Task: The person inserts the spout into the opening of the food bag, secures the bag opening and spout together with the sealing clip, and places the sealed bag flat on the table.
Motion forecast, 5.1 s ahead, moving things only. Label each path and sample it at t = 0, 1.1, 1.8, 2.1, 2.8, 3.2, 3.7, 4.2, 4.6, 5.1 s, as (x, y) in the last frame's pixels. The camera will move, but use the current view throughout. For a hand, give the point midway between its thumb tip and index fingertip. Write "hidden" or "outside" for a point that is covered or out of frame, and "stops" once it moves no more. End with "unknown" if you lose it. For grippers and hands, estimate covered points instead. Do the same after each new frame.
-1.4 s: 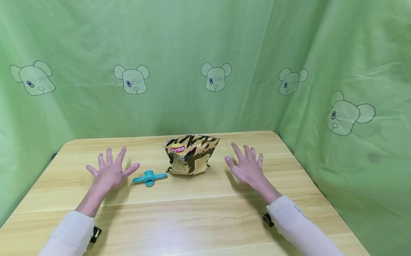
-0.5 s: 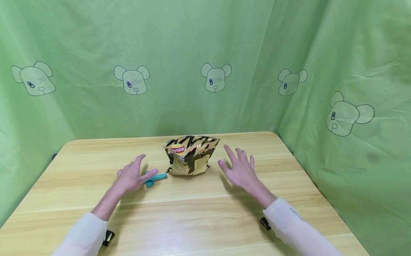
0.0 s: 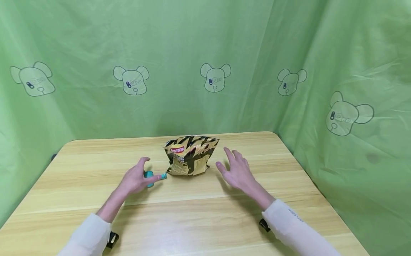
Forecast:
teal capped spout: (150, 176) (152, 179) (158, 181) (167, 182) (181, 183) (183, 184) (184, 187) (185, 186) (184, 185) (183, 183)
teal sealing clip: (161, 176) (157, 180) (162, 181) (171, 182) (185, 183) (183, 186) stops
left hand: (166, 166) (166, 177) (171, 178) (180, 180) (194, 180) (195, 179) (194, 178) (194, 178) (194, 179) (197, 181)
right hand: (231, 154) (220, 171) (215, 174) (209, 175) (204, 179) (205, 177) stops

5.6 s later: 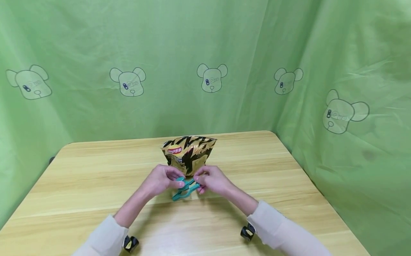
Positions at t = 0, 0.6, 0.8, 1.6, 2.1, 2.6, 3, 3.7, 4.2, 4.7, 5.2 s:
teal capped spout: (181, 183) (179, 185) (179, 184) (176, 181) (174, 180) (173, 180) (173, 180) (172, 179) (170, 176) (164, 162) (162, 139)
teal sealing clip: (186, 190) (185, 199) stops
left hand: (195, 180) (192, 180) (191, 179) (188, 177) (186, 176) (185, 175) (185, 175) (183, 174) (182, 172) (175, 157) (173, 134)
right hand: (205, 178) (211, 182) (211, 182) (211, 181) (213, 183) (205, 166) (197, 144) (188, 135) (190, 138) stops

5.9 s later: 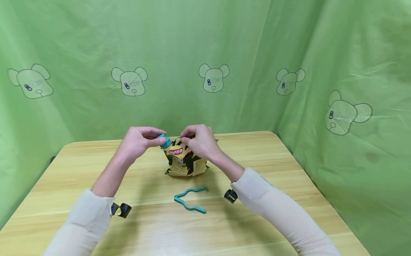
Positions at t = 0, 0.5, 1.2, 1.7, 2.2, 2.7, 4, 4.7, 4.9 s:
left hand: (177, 137) (178, 138) (179, 138) (180, 141) (180, 141) (180, 141) (188, 188) (194, 200) (194, 201)

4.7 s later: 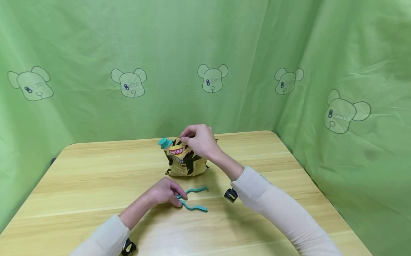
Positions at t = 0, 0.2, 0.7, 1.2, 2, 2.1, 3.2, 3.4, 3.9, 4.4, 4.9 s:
teal sealing clip: (189, 199) (190, 199) (190, 199) (190, 198) (168, 179) (164, 176) (148, 154) (155, 153) (165, 150) (169, 148) (170, 146)
left hand: (194, 200) (194, 201) (194, 202) (192, 200) (170, 180) (166, 177) (153, 159) (158, 158) (168, 155) (171, 154) (172, 151)

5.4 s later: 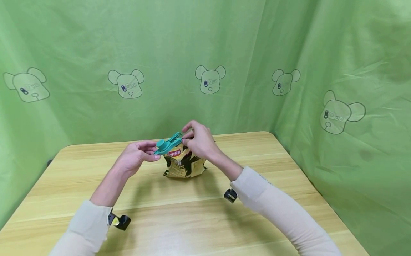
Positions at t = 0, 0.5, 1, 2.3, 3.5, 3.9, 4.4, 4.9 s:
left hand: (170, 151) (171, 150) (171, 149) (172, 149) (183, 146) stops

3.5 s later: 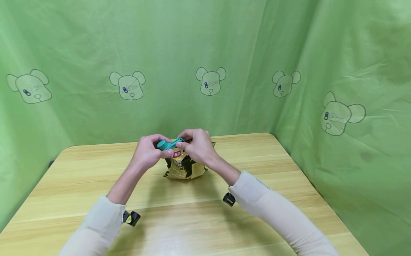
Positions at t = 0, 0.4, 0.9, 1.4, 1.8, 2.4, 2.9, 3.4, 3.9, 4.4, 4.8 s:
left hand: (183, 147) (183, 147) (183, 147) (183, 147) (183, 146) (183, 146) (182, 148) (179, 149) (178, 155) (177, 161) (177, 161)
right hand: (187, 143) (187, 143) (187, 143) (188, 142) (187, 140) (187, 140) (193, 140) (211, 140) (215, 152) (214, 157) (213, 157)

